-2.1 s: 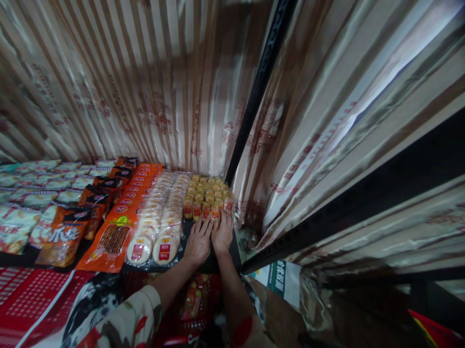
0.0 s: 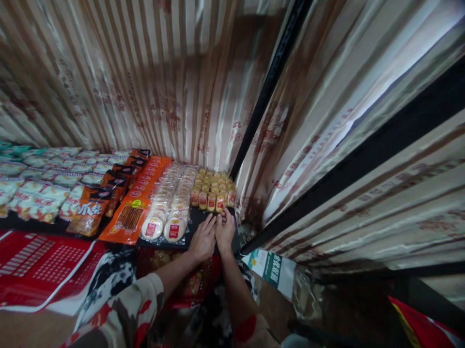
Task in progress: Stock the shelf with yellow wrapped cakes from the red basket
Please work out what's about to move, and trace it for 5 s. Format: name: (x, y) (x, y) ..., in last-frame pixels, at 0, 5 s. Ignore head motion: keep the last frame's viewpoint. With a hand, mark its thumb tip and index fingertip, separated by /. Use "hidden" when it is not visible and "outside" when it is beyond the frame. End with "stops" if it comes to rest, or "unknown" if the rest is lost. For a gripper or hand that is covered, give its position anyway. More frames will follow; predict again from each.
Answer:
left hand: (214, 237)/(220, 222) (181, 268)/(181, 269)
right hand: (221, 216)/(223, 208) (182, 283)/(180, 280)

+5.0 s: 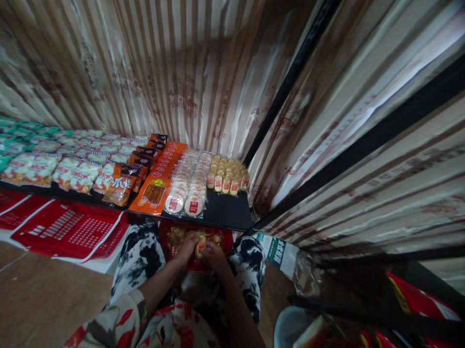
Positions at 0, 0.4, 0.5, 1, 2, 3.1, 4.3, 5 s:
yellow wrapped cake: (201, 248) (207, 244) (209, 242) (226, 217) (245, 196) (242, 193) (244, 189) (244, 188)
left hand: (201, 239)/(200, 240) (205, 240)/(206, 238) (206, 238)/(207, 235) (217, 225)/(217, 216) (232, 209)/(240, 199) (232, 205)/(238, 195) stops
right hand: (201, 251)/(200, 249) (206, 251)/(206, 249) (207, 248)/(207, 246) (226, 223)/(227, 219) (243, 202)/(249, 196) (240, 197)/(245, 192) (240, 198)/(244, 189) (240, 197)/(242, 189)

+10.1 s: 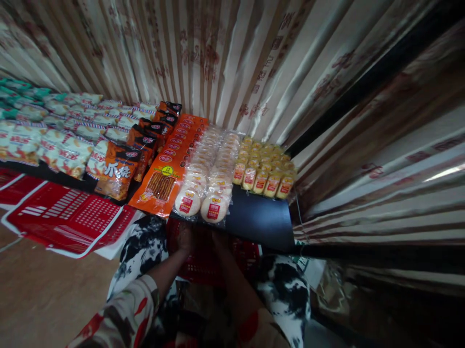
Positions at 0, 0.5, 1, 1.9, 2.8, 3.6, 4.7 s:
yellow wrapped cake: hidden (207, 239) (209, 249) (217, 267) (241, 259) (251, 232) (249, 199)

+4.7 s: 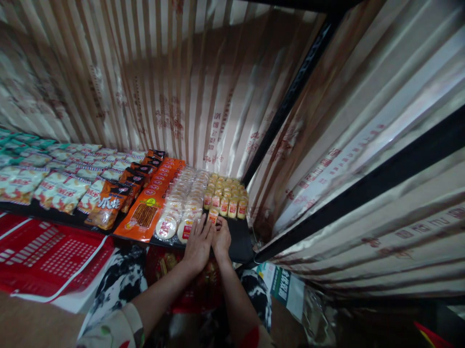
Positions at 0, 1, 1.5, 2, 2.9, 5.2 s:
yellow wrapped cake: (213, 217) (209, 209) stops
left hand: (208, 239)/(216, 227) (206, 236)/(210, 221) (208, 234)/(211, 219) (209, 229)/(211, 217) (217, 248)/(217, 233) unknown
right hand: (215, 226)/(215, 219) (212, 216)/(212, 212) (210, 215)/(212, 212) (213, 216)/(210, 211) (219, 235)/(215, 227) unknown

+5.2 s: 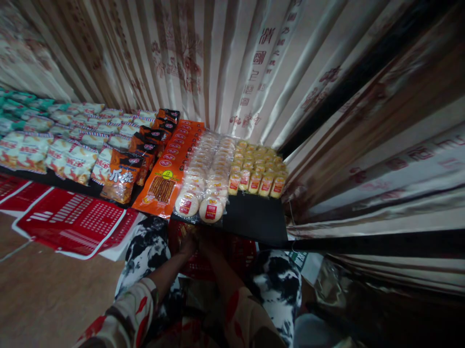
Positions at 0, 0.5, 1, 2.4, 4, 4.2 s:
yellow wrapped cake: hidden hidden (196, 235) (208, 250) (222, 265) (223, 260)

